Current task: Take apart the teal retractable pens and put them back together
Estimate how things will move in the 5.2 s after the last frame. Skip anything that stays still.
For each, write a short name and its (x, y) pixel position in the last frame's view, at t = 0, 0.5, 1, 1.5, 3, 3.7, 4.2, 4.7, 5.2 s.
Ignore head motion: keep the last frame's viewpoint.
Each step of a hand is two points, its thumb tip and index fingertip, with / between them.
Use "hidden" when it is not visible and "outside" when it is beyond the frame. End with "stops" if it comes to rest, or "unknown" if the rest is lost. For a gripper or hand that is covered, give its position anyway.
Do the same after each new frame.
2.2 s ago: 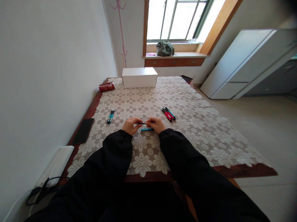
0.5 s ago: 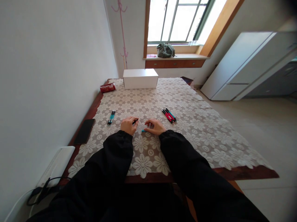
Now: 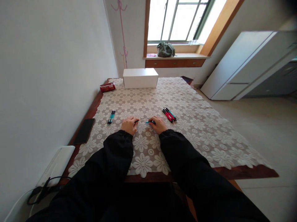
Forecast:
teal retractable pen: (150, 122) (150, 122) (146, 123) (145, 124) (144, 125) (145, 125) (144, 124) stops
left hand: (138, 123)/(139, 121) (139, 124)/(141, 123) (142, 126)/(143, 123) (142, 127)/(142, 125) (142, 127)/(143, 125) (143, 127)/(143, 125) (143, 126)/(143, 124) (142, 123)/(140, 124) (141, 121)/(137, 131)

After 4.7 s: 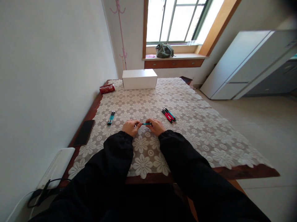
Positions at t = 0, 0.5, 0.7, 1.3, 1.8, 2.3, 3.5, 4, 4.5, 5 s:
left hand: (141, 124)/(140, 125) (140, 122)/(137, 132) (139, 122)/(136, 132) (141, 126)/(142, 124) (142, 126)/(142, 124) (142, 126)/(141, 125) (140, 123)/(139, 127) (138, 121)/(137, 128) (140, 124)/(139, 123) (139, 122)/(138, 125)

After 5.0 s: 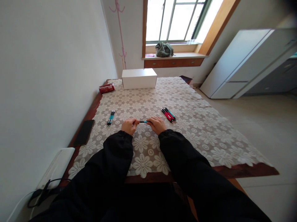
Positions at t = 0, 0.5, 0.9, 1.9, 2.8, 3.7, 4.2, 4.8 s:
right hand: (147, 123)/(146, 123) (147, 124)/(146, 124) (146, 124)/(146, 125) (148, 122)/(148, 122) (151, 118)/(151, 117) (153, 115)/(157, 124) stops

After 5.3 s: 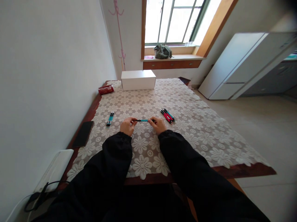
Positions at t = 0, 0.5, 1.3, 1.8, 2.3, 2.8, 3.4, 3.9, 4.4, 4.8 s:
teal retractable pen: (144, 120) (144, 121) (146, 119) (150, 120) (164, 115) stops
teal retractable pen: (111, 119) (111, 119) (111, 119) (111, 119) (111, 119) (111, 118) (111, 118) (128, 116) (144, 124) (144, 127)
left hand: (136, 123)/(137, 121) (136, 122)/(136, 121) (137, 123)/(138, 121) (136, 123)/(134, 116) (136, 123)/(135, 121) (114, 118)/(111, 116) (114, 119)/(111, 119) (129, 117)/(128, 118) (141, 124)/(139, 123) (140, 129)/(141, 127)
right hand: (148, 121)/(150, 124) (148, 121)/(146, 120) (157, 113)/(149, 119) (153, 123)/(155, 123) (166, 118)/(168, 120) (168, 118)/(168, 120) (162, 117)/(163, 115) (150, 122)/(150, 123) (144, 127)/(142, 128) (146, 128)/(144, 129)

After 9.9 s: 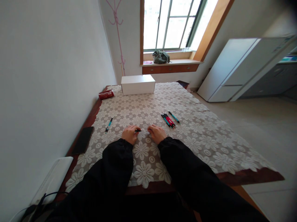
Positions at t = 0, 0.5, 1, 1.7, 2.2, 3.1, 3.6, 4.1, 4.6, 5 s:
teal retractable pen: (148, 131) (149, 131) (150, 130) (151, 129) (150, 131) (151, 131) (150, 131) (157, 127) (151, 133) (152, 132)
right hand: (149, 130)/(148, 132) (149, 131)/(148, 132) (150, 130)/(148, 131) (148, 130)/(147, 130) (147, 132)/(146, 132) (150, 130)/(150, 131) (147, 131)/(147, 131) (155, 125)/(154, 127) (146, 135)/(147, 134) (149, 133)/(148, 133)

